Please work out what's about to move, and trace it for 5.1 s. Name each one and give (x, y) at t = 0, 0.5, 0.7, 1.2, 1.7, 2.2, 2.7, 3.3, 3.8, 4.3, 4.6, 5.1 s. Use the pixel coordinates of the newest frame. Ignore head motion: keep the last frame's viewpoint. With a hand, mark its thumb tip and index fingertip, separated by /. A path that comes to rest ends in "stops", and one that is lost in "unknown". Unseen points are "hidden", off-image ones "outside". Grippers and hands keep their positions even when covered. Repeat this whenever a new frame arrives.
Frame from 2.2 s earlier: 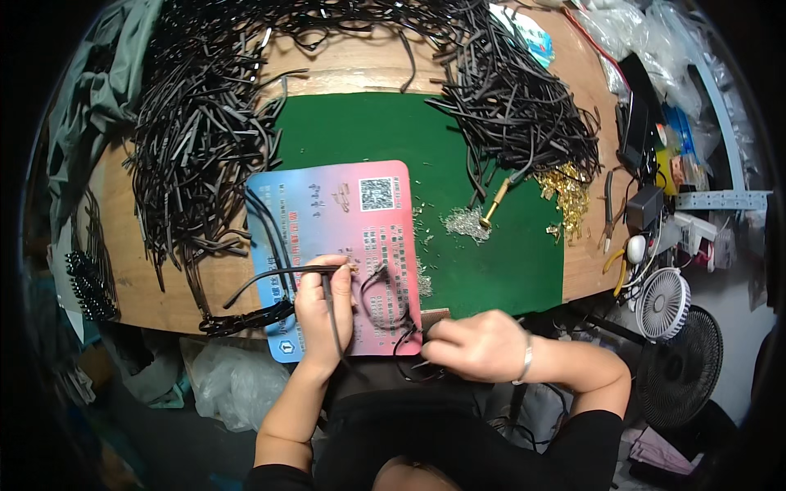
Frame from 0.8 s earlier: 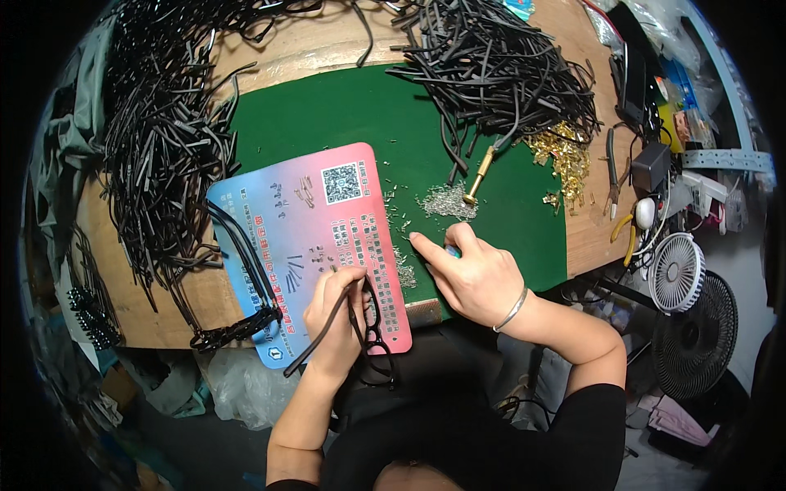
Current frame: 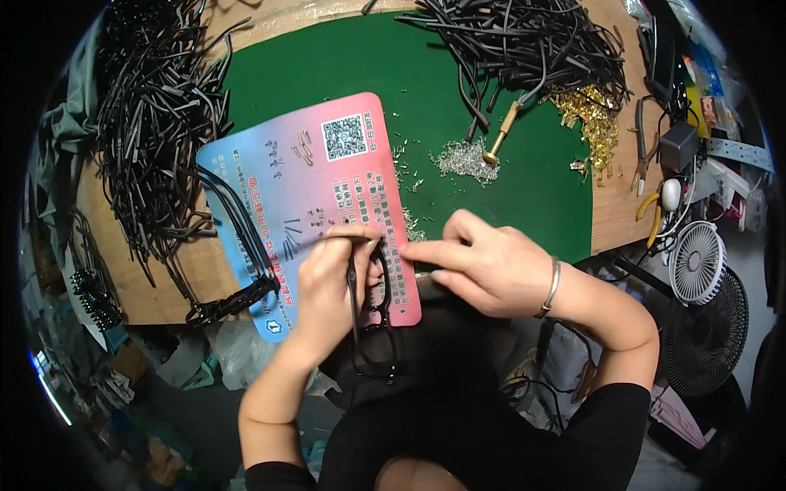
black eyeglass front frame: (379, 309) (379, 315) (379, 314) (380, 314) (384, 310) (385, 306) (372, 248) (373, 247) (368, 231) (357, 232) (363, 229) (368, 225)
black temple arm: (313, 241) (304, 236) (304, 251) (305, 252) (312, 250) (313, 276) (295, 194) (302, 210) (272, 153) (250, 152) (259, 149) (268, 144)
black temple arm: (355, 313) (356, 318) (359, 319) (361, 318) (371, 314) (368, 310) (282, 303) (379, 398) (368, 381) (328, 363) (340, 371) (349, 367)
green-handled brass screwdriver: hidden hidden hidden hidden (425, 236) (432, 236) (450, 224) (471, 211) (454, 250) (436, 287) (439, 288) (431, 291)
left hand: (367, 242)/(372, 234) (367, 242)/(372, 234) (367, 247)/(370, 235) (369, 247)/(373, 235) (370, 242)/(374, 234) (370, 239)/(371, 230) (316, 240)/(322, 233) (390, 338)/(399, 329) (390, 309)/(386, 303) (380, 303)/(374, 300) (383, 302)/(379, 301) (383, 299)/(380, 299)
right hand: (444, 274)/(412, 247) (423, 271)/(390, 247) (422, 267)/(389, 247) (423, 268)/(390, 247) (425, 257)/(404, 235) (427, 259)/(409, 230) (462, 233)/(443, 200) (458, 227)/(438, 189) (459, 271)/(434, 242) (434, 308)/(401, 294) (433, 308)/(399, 298) (434, 300)/(401, 288)

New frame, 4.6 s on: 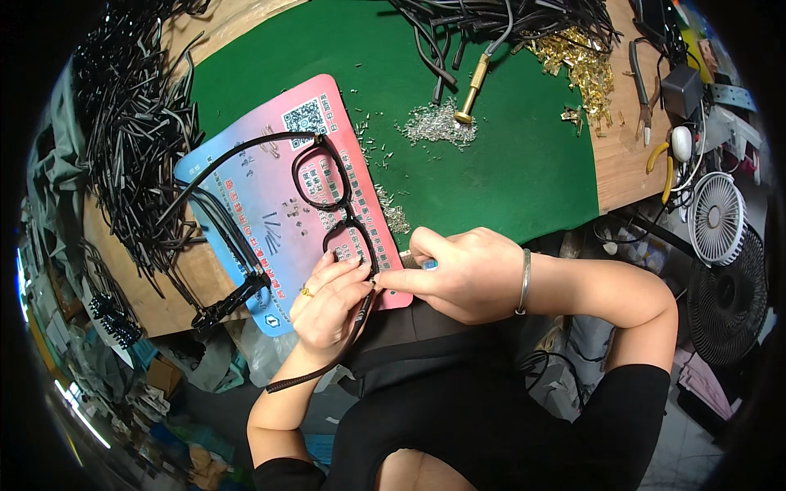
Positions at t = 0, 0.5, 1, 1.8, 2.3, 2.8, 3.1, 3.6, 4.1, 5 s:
black eyeglass front frame: (346, 212) (350, 207) (353, 208) (332, 396) (274, 343) (231, 294) stops
black temple arm: (231, 152) (238, 146) (245, 149) hidden hidden (229, 218) stops
black temple arm: (335, 360) (345, 354) (351, 360) (332, 393) hidden hidden hidden hidden hidden hidden
green-handled brass screwdriver: (429, 264) (420, 268) (420, 264) (440, 224) (434, 217) (428, 218) (461, 213) (574, 104) (556, 96) (479, 241)
black temple arm: hidden hidden hidden hidden hidden hidden hidden (348, 290) (379, 281) (438, 302)
left hand: (375, 285)/(368, 284) (374, 282)/(369, 282) (375, 281)/(367, 287) (379, 396)/(318, 370) (273, 277)/(253, 267) (196, 243)/(193, 231) (101, 227)/(100, 218) (348, 284)/(344, 261) (379, 273)/(377, 252) (434, 289)/(438, 259)
right hand: (426, 286)/(387, 279) (425, 278)/(387, 268) (422, 276)/(388, 262) (441, 239)/(419, 207) (443, 238)/(424, 207) (433, 238)/(421, 208) (463, 236)/(456, 205) (569, 117)/(568, 103) (553, 111)/(560, 105) (427, 254)/(433, 244)

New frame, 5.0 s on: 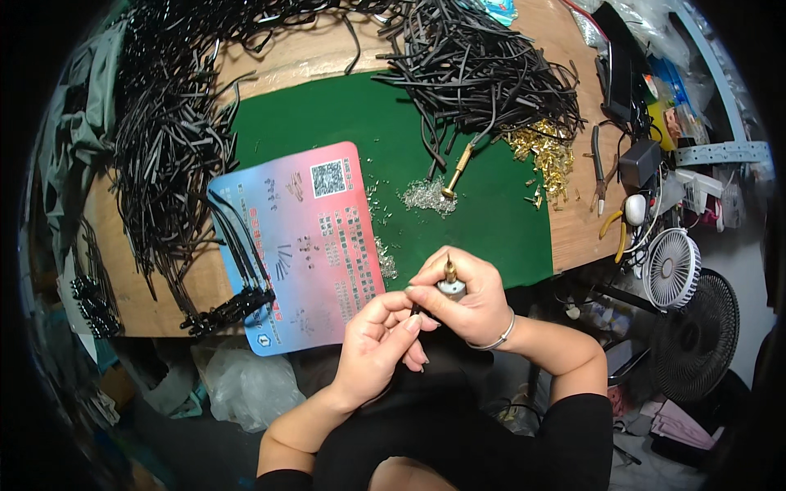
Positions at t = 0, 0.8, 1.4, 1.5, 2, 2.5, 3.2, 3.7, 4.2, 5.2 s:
green-handled brass screwdriver: (452, 284) (459, 251) (464, 245) (464, 245) (397, 296) (391, 296) (393, 293) (414, 263) (436, 264) (548, 201)
black temple arm: (416, 331) (370, 313) (370, 313) (368, 309) (372, 304) (365, 300) (366, 291) (374, 267) hidden hidden
left hand: (414, 320)/(418, 299) (365, 304)/(371, 278) (368, 304)/(371, 281) (364, 302)/(365, 279) (368, 292)/(370, 274) (370, 291)/(370, 273) (369, 286)/(369, 268) (367, 266)/(370, 246) (420, 102)/(392, 97) (374, 289)/(391, 274)
right hand: (412, 291)/(417, 285) (455, 269)/(451, 237) (453, 256)/(440, 228) (453, 259)/(438, 227) (404, 310)/(388, 285) (401, 310)/(389, 286) (388, 290)/(373, 279) (418, 280)/(412, 247) (428, 274)/(425, 253) (530, 211)/(539, 208)

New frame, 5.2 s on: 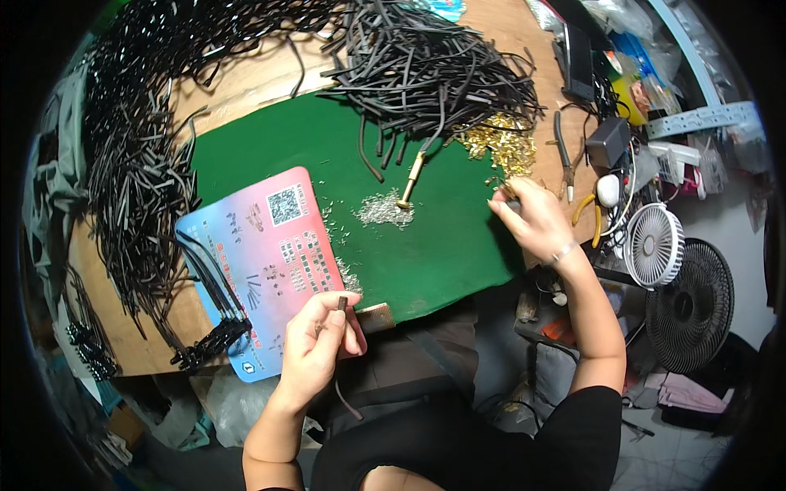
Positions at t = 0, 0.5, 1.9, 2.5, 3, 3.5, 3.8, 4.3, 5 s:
green-handled brass screwdriver: (511, 196) (405, 288) hidden (427, 251) (379, 301) (362, 304) (389, 327) (388, 326) (381, 268)
black temple arm: (338, 362) (357, 359) (335, 310) (333, 320) (332, 338) (337, 310) (331, 316) (322, 327) (308, 343)
left hand: (340, 309)/(356, 292) (368, 338)/(379, 322) (335, 311)/(339, 284) (335, 308)/(339, 285) (335, 302)/(339, 281) (338, 305)/(332, 277) (340, 309)/(334, 275) (339, 308)/(337, 275) (302, 290)/(304, 271)
right hand: (493, 209)/(503, 205) (379, 318)/(383, 306) (419, 278)/(409, 244) (417, 269)/(398, 236) (388, 312)/(368, 288) (370, 318)/(357, 300) (365, 304)/(347, 301) (362, 306)/(350, 302) (382, 281)/(378, 260)

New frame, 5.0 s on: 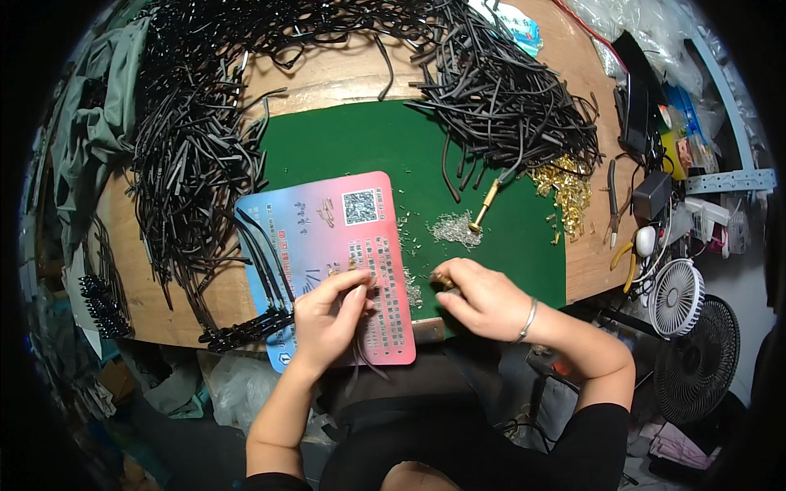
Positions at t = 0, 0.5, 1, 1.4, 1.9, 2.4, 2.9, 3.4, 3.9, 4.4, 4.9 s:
green-handled brass screwdriver: (443, 282) (429, 203) (414, 132) (438, 295) (442, 304) (460, 297) (465, 292) (461, 295) (461, 296) hidden hidden
black temple arm: (366, 350) (360, 331) (342, 307) (274, 300) (301, 290) (354, 345) (340, 333) (334, 331) (335, 329) (325, 284) (324, 286)
black temple arm: (359, 344) (372, 330) (386, 349) (353, 350) (385, 340) (398, 349) (399, 354) (396, 359) (399, 359) (375, 365) (378, 363)
black eyeglass front frame: hidden hidden (398, 137) (407, 281) (409, 335) (391, 343) (395, 352) (393, 350) (393, 349) (387, 354) (388, 355)
left hand: (362, 291)/(366, 273) (376, 316)/(377, 291) (372, 299)/(370, 294) (344, 293)/(338, 285) (366, 281)/(364, 277) (362, 305)/(379, 285) (369, 304)/(380, 292) (380, 297)/(383, 289) stops
right hand: (443, 295)/(441, 274) (415, 57)/(422, 60) (424, 145)/(431, 137) (443, 303)/(447, 291) (434, 317)/(437, 299) (437, 323)/(429, 280) (452, 311)/(437, 283) (449, 314)/(435, 281) (449, 313)/(437, 281) (437, 321)/(414, 298) (423, 321)/(400, 303)

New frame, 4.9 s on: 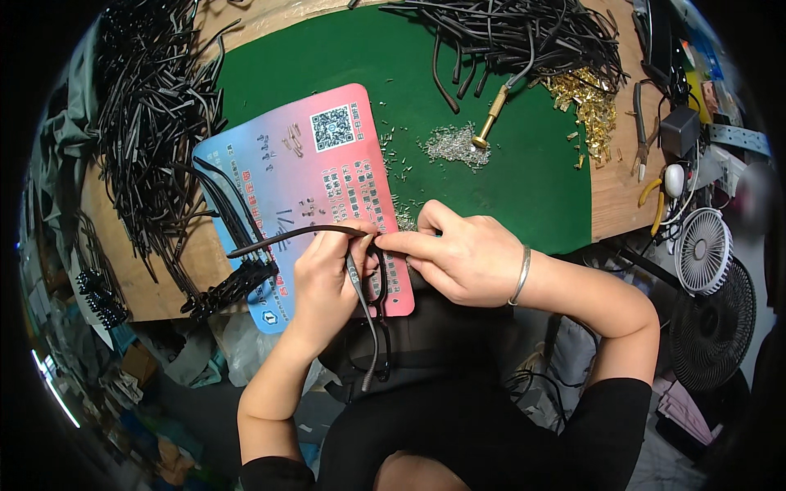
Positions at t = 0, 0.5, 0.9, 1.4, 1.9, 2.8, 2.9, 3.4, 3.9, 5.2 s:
green-handled brass screwdriver: hidden hidden hidden (441, 222) (458, 188) (457, 259) (441, 269) (428, 269) (424, 278) (427, 272)
black temple arm: (298, 231) (305, 240) (310, 237) (290, 163) (298, 172) (257, 127) (253, 129) (258, 128) (254, 126) (274, 125)
black temple arm: (370, 317) (383, 319) (386, 317) hidden hidden (349, 361) (339, 362) (332, 351) (333, 351) (347, 349)
black eyeglass front frame: (381, 307) (379, 304) (383, 302) (360, 234) (363, 235) (359, 210) (357, 212) (360, 211) (362, 210) (369, 209)
left hand: (366, 239)/(368, 228) (368, 239)/(368, 228) (368, 238)/(367, 226) (312, 224)/(309, 179) (372, 320)/(365, 315) (379, 288)/(372, 284) (378, 287)/(368, 282) (374, 286)/(365, 284) (373, 285)/(367, 284) (382, 283)/(375, 283)
right hand: (420, 263)/(390, 242) (417, 254)/(389, 228) (416, 253)/(406, 231) (457, 247)/(442, 205) (446, 209)/(423, 176) (442, 288)/(411, 265) (433, 294)/(404, 277) (428, 289)/(391, 278) (427, 291)/(390, 277) (424, 285)/(394, 259)

